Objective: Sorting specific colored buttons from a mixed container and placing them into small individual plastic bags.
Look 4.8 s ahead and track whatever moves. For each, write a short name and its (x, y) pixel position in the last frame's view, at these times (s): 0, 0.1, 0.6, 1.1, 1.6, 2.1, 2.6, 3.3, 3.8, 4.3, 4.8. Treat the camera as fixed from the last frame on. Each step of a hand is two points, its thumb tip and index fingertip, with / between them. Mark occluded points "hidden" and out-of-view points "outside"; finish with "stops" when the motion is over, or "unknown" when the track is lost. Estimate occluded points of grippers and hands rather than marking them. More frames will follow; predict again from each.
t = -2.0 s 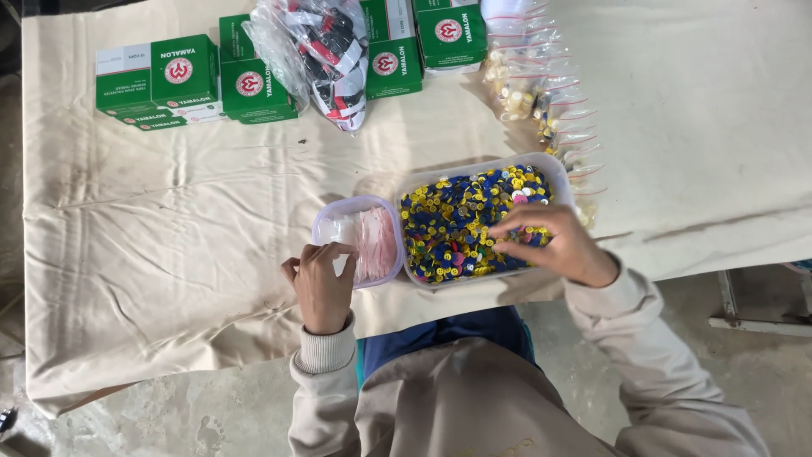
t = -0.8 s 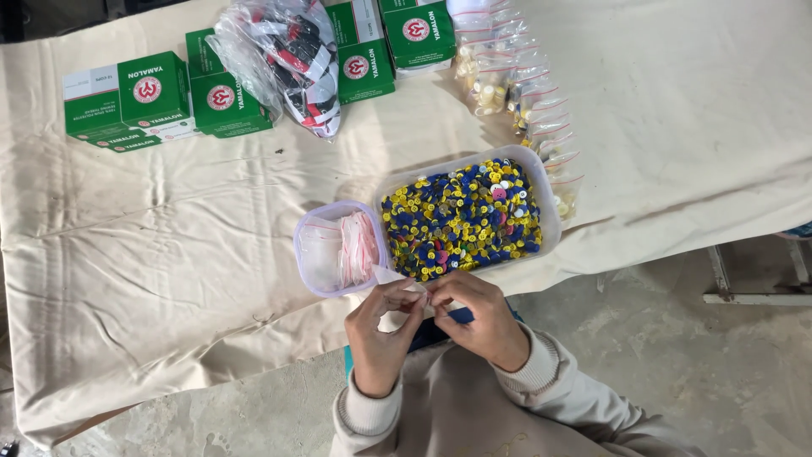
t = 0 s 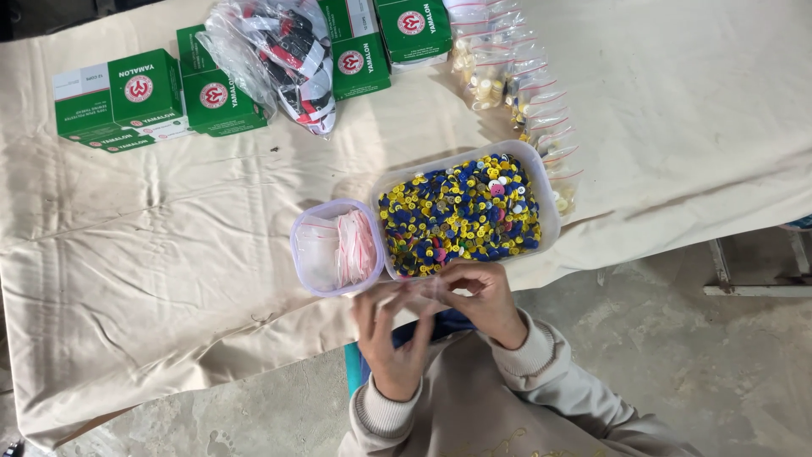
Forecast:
small clear zip bag: (420, 293) (426, 287) (427, 300) (427, 308) (384, 309) (377, 307) (390, 303) (382, 304) (387, 303) stops
left hand: (431, 301)/(413, 289) (396, 294)/(379, 274) (453, 324)/(431, 289) (443, 318)/(431, 297) (411, 314)/(374, 291) (408, 312)/(362, 285) (418, 311)/(376, 281) (412, 311)/(369, 283) (419, 312)/(375, 284) stops
right hand: (431, 293)/(434, 283) (440, 295)/(440, 280) (435, 301)/(436, 300) (431, 311)/(441, 306) (487, 246)/(491, 231) (491, 236)/(489, 206) (457, 251)/(423, 254) (528, 204)/(526, 188) (489, 214)/(486, 202) (474, 225)/(470, 218) (465, 219)/(458, 213)

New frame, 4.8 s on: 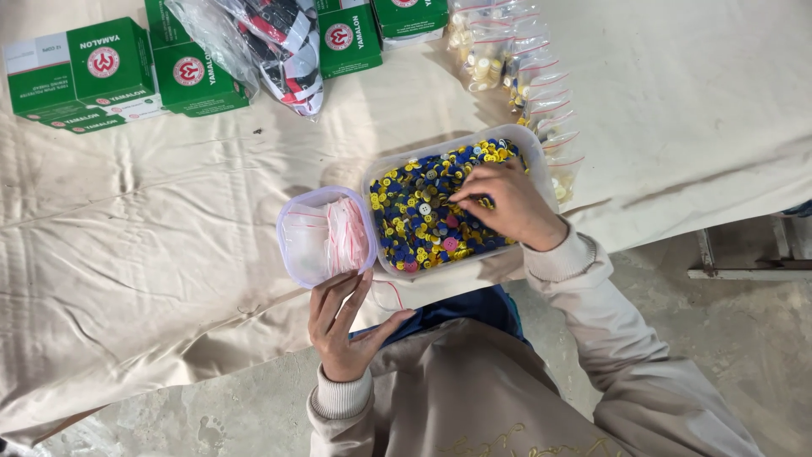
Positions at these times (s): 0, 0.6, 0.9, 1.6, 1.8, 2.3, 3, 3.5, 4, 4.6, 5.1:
small clear zip bag: (383, 297) (389, 295) (397, 277) (396, 287) stops
white button: (425, 208) (420, 211) (405, 258) hidden hidden hidden hidden hidden hidden hidden hidden
left hand: (414, 305)/(370, 277) (417, 302)/(377, 272) (416, 281)/(382, 256) (422, 299)/(379, 268) stops
right hand: (458, 208)/(452, 202) (417, 213)/(424, 211) (410, 259)/(403, 259) (509, 211)/(505, 198) (491, 227)/(481, 212) (460, 218)/(436, 185) (474, 185)/(468, 181) (485, 187)/(477, 174) (483, 219)/(467, 216) (476, 194)/(466, 181) (510, 140)/(504, 143)

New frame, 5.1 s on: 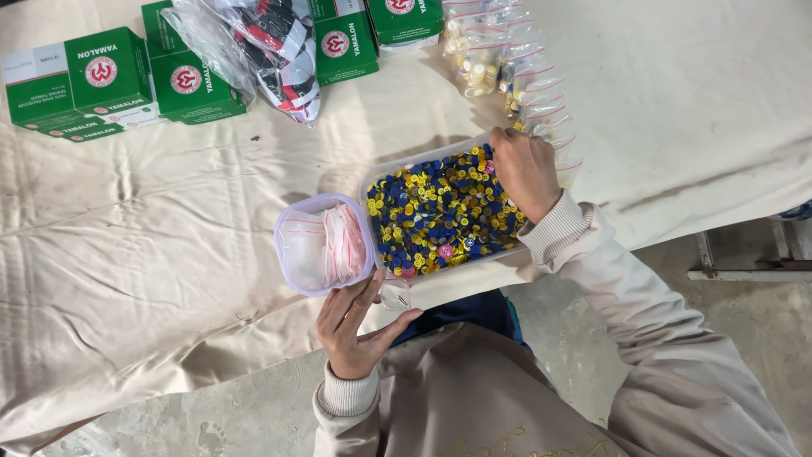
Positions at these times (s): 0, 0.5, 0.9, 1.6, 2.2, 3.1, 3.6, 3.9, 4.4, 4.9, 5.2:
small clear zip bag: (396, 294) (396, 295) (409, 291) (412, 292) (413, 295) (407, 292) (403, 292) (407, 292) (402, 268) (409, 242) (387, 257)
white button: hidden (494, 173) (455, 280) (414, 287) hidden hidden hidden hidden hidden hidden hidden
left hand: (420, 305)/(378, 276) (422, 305)/(380, 276) (435, 302)/(397, 272) (429, 300)/(406, 271) (435, 304)/(412, 278) (432, 301)/(395, 273) (428, 302)/(392, 274) (432, 301)/(395, 274) (424, 276)/(392, 245) (434, 253)/(399, 220) (411, 262)/(372, 234)
right hand: (506, 145)/(501, 148) (494, 174)/(494, 173) (469, 274)/(466, 267) (418, 299)/(414, 291) (418, 304)/(416, 294) (455, 220)/(433, 204) (483, 227)/(449, 223) (478, 207)/(465, 198) (464, 202)/(464, 194) (453, 196)/(450, 183) (435, 199)/(427, 193)

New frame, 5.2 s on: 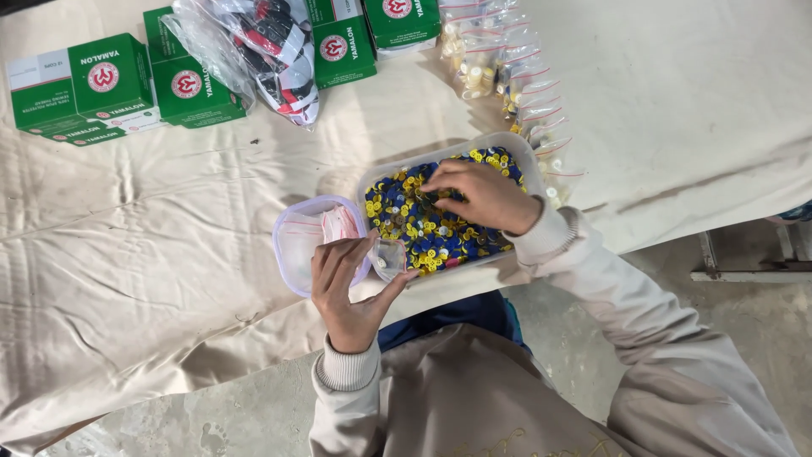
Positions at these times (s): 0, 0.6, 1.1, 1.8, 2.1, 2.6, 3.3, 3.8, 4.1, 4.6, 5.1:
small clear zip bag: (388, 259) (377, 264) (382, 266) (381, 265) (382, 265) (384, 264) (380, 269) (379, 268) (379, 269) (382, 263) (406, 244)
left hand: (412, 264)/(373, 236) (403, 271)/(361, 244) (407, 273)/(368, 247) (406, 272)/(368, 247) (408, 271)/(369, 246) (407, 272)/(369, 246) (405, 276)/(366, 252) (404, 276)/(365, 254) (404, 274)/(363, 252) (408, 271)/(369, 244) (432, 246)/(401, 218)
right hand: (437, 201)/(429, 196) (473, 199)/(466, 200) (456, 206)/(428, 204) (497, 192)/(485, 189) (469, 232)/(456, 234) (470, 206)/(465, 205) (446, 205)/(446, 204) (445, 192)/(438, 197) (432, 199)/(430, 195) (422, 223)/(421, 216) (418, 237)/(412, 228)

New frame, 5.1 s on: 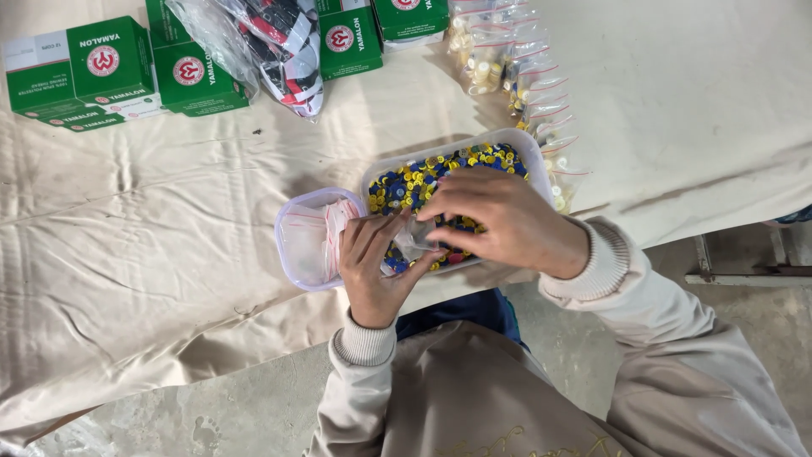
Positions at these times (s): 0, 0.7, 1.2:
small clear zip bag: (414, 237) (395, 249) (396, 249)
left hand: (439, 240)/(409, 212) (421, 252)/(384, 221) (425, 259)/(387, 227)
right hand: (426, 230)/(421, 221) (458, 219)/(458, 216) (480, 226)/(482, 221)

